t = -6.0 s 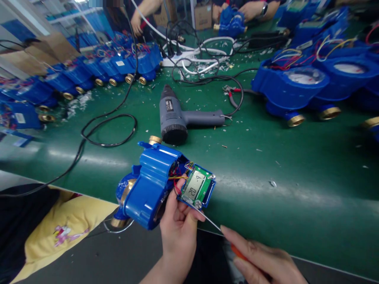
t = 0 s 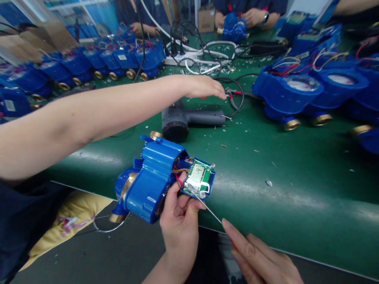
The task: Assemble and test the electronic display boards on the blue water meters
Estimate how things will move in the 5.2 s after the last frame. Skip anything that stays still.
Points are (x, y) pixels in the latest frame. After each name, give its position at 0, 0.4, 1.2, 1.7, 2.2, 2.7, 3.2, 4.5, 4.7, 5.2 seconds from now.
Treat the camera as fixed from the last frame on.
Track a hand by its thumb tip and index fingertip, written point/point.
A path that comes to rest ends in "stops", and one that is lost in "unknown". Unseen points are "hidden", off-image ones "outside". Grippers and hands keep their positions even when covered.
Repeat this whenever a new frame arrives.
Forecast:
green LCD display board in blue tray: (198, 178) (201, 177) (193, 179) (195, 169) (192, 167) (192, 173) (192, 167) (193, 171) (194, 172) (193, 180)
orange-handled screwdriver: (221, 223) (256, 234) (194, 168) (190, 179) (192, 177) (194, 167) (188, 175) (182, 197) (181, 202) (178, 218)
left hand: (200, 195)/(185, 176) (200, 193)/(187, 180) (205, 189)/(189, 176) (202, 189)/(191, 180) (198, 185)/(190, 177) (199, 185)/(189, 176) (198, 189)/(185, 173) (189, 194)/(182, 182) (188, 196)/(182, 183) (189, 191)/(185, 182)
right hand: (240, 251)/(224, 221) (260, 252)/(251, 217) (196, 186)/(204, 184) (203, 185)/(204, 189) (205, 183)/(196, 186) (198, 181)/(203, 182) (198, 185)/(202, 186) (191, 200)/(196, 204) (191, 200)/(192, 201) (195, 203)/(197, 213)

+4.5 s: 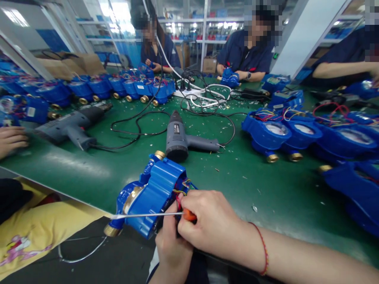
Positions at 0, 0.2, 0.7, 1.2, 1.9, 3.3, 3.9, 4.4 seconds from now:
blue water meter: (153, 197) (152, 196) (152, 197) (151, 196) (151, 195) (160, 190) stops
green LCD display board in blue tray: (189, 190) (190, 191) (189, 198) (190, 200) (190, 202) (193, 202) (192, 201) (191, 199)
orange-handled screwdriver: (178, 214) (176, 218) (173, 233) (181, 244) (214, 262) (233, 186) stops
left hand: (183, 213)/(178, 200) (182, 214)/(178, 201) (184, 210)/(181, 200) (189, 211)/(181, 198) (202, 213)/(180, 194) (203, 218)/(181, 195) (202, 216)/(179, 195) (201, 213)/(178, 195)
right hand: (186, 218)/(190, 221) (186, 218)/(186, 219) (189, 220)/(190, 229) (181, 226)/(191, 231) (208, 233)/(205, 234) (241, 190)/(238, 183) (233, 198)/(229, 198) (231, 199)/(227, 203)

